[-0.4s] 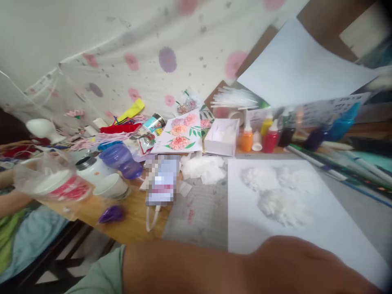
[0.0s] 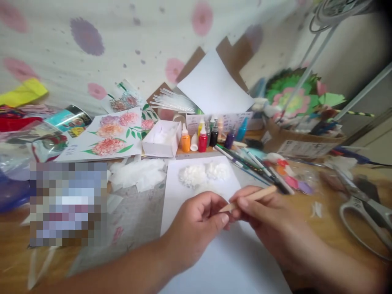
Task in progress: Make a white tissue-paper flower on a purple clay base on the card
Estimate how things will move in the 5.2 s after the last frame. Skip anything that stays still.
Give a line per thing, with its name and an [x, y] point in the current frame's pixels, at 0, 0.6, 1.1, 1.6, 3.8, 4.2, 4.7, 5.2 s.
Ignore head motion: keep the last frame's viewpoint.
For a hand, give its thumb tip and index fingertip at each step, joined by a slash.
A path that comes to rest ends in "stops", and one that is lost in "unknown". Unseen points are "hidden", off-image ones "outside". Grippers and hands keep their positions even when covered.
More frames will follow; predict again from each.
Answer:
flat wooden sculpting stick: [248, 198] [252, 205] [282, 209] [319, 213] hidden hidden hidden hidden
purple clay lump in clear plastic wrap: hidden hidden hidden hidden outside [20, 250] [220, 199] [210, 204]
left hand: [231, 216]/[231, 215] [223, 211]/[223, 226] [249, 270]/[247, 286] [245, 281]/[244, 265] outside outside [252, 230]/[244, 185] [231, 217]/[228, 192]
right hand: [242, 197]/[241, 207] [244, 211]/[237, 207] unknown

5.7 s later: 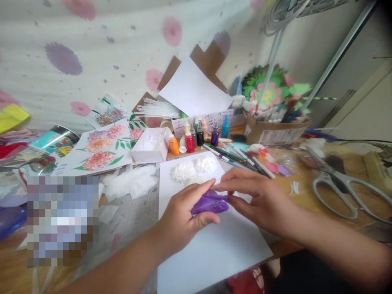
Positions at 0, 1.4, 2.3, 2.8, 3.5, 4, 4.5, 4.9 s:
purple clay lump in clear plastic wrap: [210, 203] [206, 202] [202, 206] [202, 208] [201, 195] [202, 197] [198, 189] [204, 194]
small ball of purple clay: hidden hidden hidden hidden [221, 194] [246, 211] [245, 186] [241, 182]
left hand: [220, 221]/[216, 179] [214, 205]/[206, 198] [200, 186]/[201, 200] [203, 188]/[203, 200] [213, 202]/[204, 195] [213, 201]/[205, 194] [208, 191]/[202, 186] [209, 195]/[205, 191]
right hand: [227, 196]/[211, 194] [215, 209]/[208, 201] [213, 211]/[203, 202] [216, 207]/[207, 204] [218, 202]/[209, 194] [242, 217]/[242, 217] [223, 190]/[223, 186] [222, 187]/[227, 194]

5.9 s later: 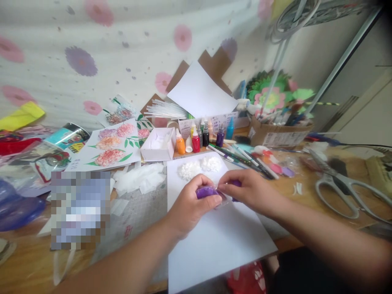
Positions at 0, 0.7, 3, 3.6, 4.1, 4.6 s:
purple clay lump in clear plastic wrap: [208, 194] [202, 192] [13, 217] [17, 237] stops
small ball of purple clay: [235, 185] [232, 208] [242, 200] hidden hidden hidden
left hand: [222, 197]/[214, 192] [205, 175]/[208, 184] [22, 225]/[46, 209] [179, 179]/[207, 157] [209, 191]/[239, 178] [204, 209]/[213, 182]
right hand: [220, 188]/[219, 193] [218, 208]/[206, 192] [236, 211]/[227, 194] outside/[188, 229] unknown

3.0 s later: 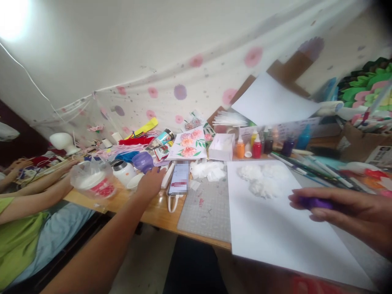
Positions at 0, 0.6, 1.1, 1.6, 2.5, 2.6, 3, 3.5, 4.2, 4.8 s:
purple clay lump in clear plastic wrap: [157, 171] [158, 180] stops
small ball of purple clay: [315, 203] hidden hidden hidden hidden hidden [286, 221] [291, 217] [288, 219] [268, 217]
left hand: [159, 176]/[165, 172] [254, 165]/[277, 156] [276, 184]/[314, 181] [272, 192]/[280, 180] [258, 187]/[288, 178] [255, 182]/[281, 173] [256, 188]/[288, 187] [292, 220]/[298, 216] [291, 228]/[288, 218] [283, 224]/[271, 215]
right hand: [306, 209]/[295, 195] [278, 264]/[263, 195] unknown

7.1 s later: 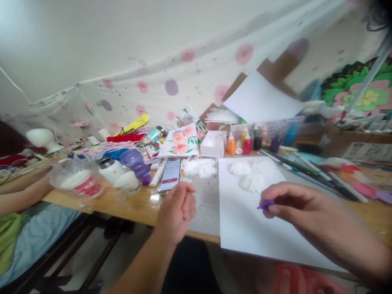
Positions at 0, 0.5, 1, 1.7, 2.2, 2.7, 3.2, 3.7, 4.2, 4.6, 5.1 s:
purple clay lump in clear plastic wrap: [146, 179] [146, 179] [146, 170] [224, 202] [247, 210] [246, 221] [243, 215] [242, 211] [244, 211] [243, 210] [244, 215]
small ball of purple clay: hidden hidden hidden [207, 210] [227, 217] stops
small scrap of purple clay: [266, 205] [260, 202] [263, 194] [277, 208] [282, 217] [288, 222] [295, 228] [287, 206] [264, 210] hidden hidden
left hand: [185, 182]/[189, 192] [141, 180]/[138, 192] [152, 176]/[147, 173] [227, 213]/[222, 192] [245, 218]/[246, 199] [251, 239]/[252, 210] [249, 231]/[245, 203] [249, 226]/[243, 201] [247, 221]/[248, 200] [248, 223]/[243, 198] [254, 231]/[245, 203]
right hand: [264, 208]/[265, 205] [259, 207]/[261, 202] [260, 200]/[258, 191] [267, 215]/[258, 209] [264, 222]/[266, 226] [283, 241]/[268, 243] [279, 232]/[266, 227] [286, 212]/[267, 197] [273, 212]/[267, 210] [276, 220]/[260, 211] [273, 225]/[257, 213]

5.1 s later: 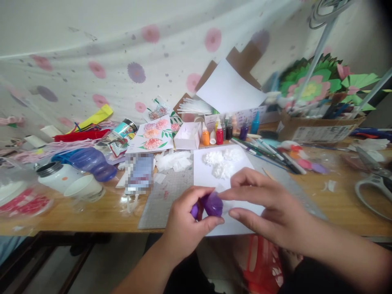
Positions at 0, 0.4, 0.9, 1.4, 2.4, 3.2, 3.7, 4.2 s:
purple clay lump in clear plastic wrap: [213, 204] [213, 206] [212, 234] [217, 234] [200, 219] [111, 173] [113, 174] [119, 174]
left hand: [222, 218]/[214, 193] [223, 219]/[211, 192] [211, 229]/[218, 213] [209, 224]/[219, 218] [212, 228]/[207, 204] [114, 180]/[116, 178] [120, 169]/[129, 166] unknown
right hand: [235, 210]/[220, 202] [230, 212]/[217, 193] [230, 218]/[240, 217] [222, 217]/[228, 213] [219, 223]/[203, 205] [220, 228]/[199, 216] [224, 220]/[207, 206] [212, 286]/[187, 231]

